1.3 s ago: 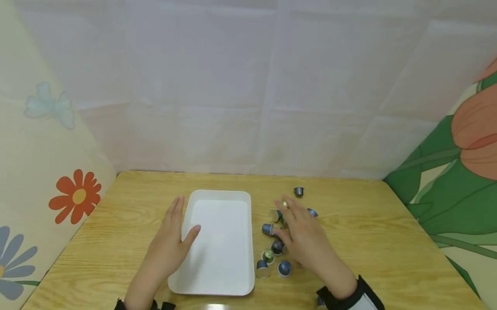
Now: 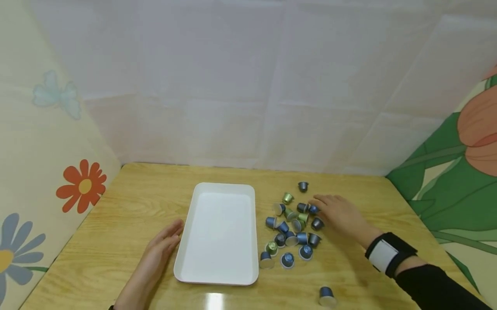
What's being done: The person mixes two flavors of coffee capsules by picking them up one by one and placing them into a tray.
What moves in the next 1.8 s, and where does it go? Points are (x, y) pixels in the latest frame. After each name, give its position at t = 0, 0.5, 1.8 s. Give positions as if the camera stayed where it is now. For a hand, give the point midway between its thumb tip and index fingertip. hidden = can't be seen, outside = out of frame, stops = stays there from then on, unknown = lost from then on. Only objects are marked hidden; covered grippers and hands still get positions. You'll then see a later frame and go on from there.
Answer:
blue coffee capsule: (314, 209) (315, 211) (297, 188)
right hand: (324, 209) (325, 212) (306, 189)

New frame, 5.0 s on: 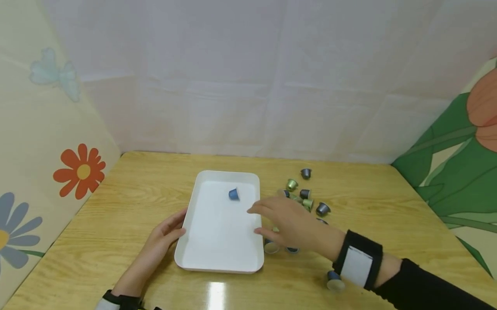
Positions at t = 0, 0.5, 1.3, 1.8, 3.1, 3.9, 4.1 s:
blue coffee capsule: (335, 281) (335, 281) (335, 281) (335, 282) (327, 287) (304, 263) (301, 255)
right hand: (263, 222) (287, 243) (336, 271) (345, 284) (329, 289) (307, 265) (303, 258)

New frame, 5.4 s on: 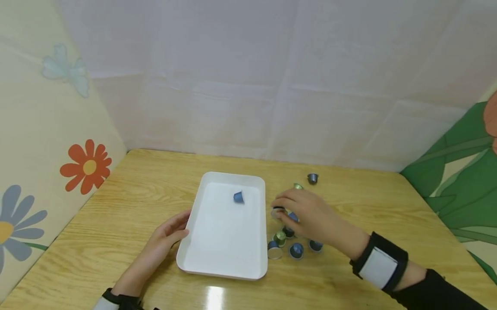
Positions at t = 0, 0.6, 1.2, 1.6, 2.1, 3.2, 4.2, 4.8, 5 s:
blue coffee capsule: (279, 212) (265, 203) (254, 198) (254, 203) stops
right hand: (284, 212) (271, 205) (261, 199) (260, 203) (261, 204) (268, 210) (293, 233) (302, 246) (303, 249)

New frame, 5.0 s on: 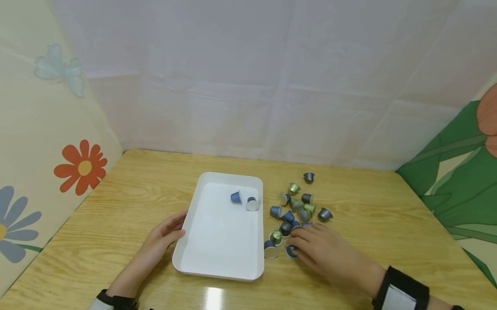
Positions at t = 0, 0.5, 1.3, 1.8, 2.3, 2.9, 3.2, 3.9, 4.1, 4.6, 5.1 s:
blue coffee capsule: (291, 251) (292, 250) (292, 249) (293, 238) (282, 225) (268, 212) (262, 204) (245, 215) (245, 221) stops
right hand: (300, 248) (298, 252) (298, 251) (300, 240) (290, 229) (276, 214) (270, 209) (253, 218) (254, 223) stops

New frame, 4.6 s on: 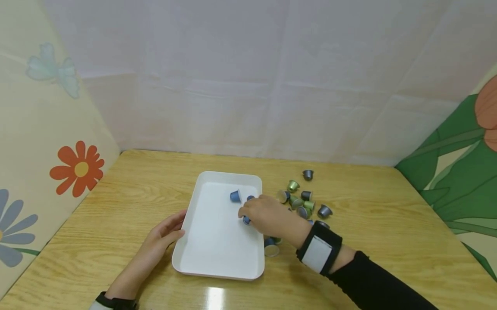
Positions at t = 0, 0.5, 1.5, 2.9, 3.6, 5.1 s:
right hand: (255, 220) (255, 221) (255, 213) (283, 219) (284, 236) (286, 234)

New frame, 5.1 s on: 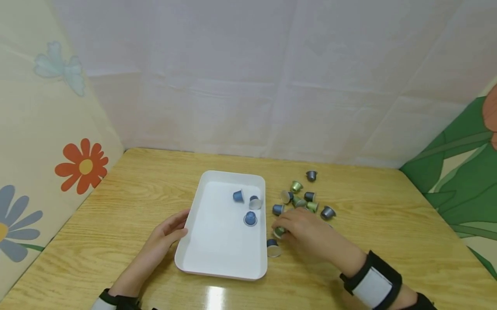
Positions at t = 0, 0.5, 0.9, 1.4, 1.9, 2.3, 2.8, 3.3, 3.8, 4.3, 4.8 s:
green coffee capsule: (280, 231) (280, 219) (273, 212) (260, 204) (246, 207) (241, 210) (235, 213) stops
right hand: (288, 235) (288, 223) (282, 216) (267, 210) (256, 214) (251, 215) (245, 215) (247, 216) (245, 216) (249, 214) (260, 219)

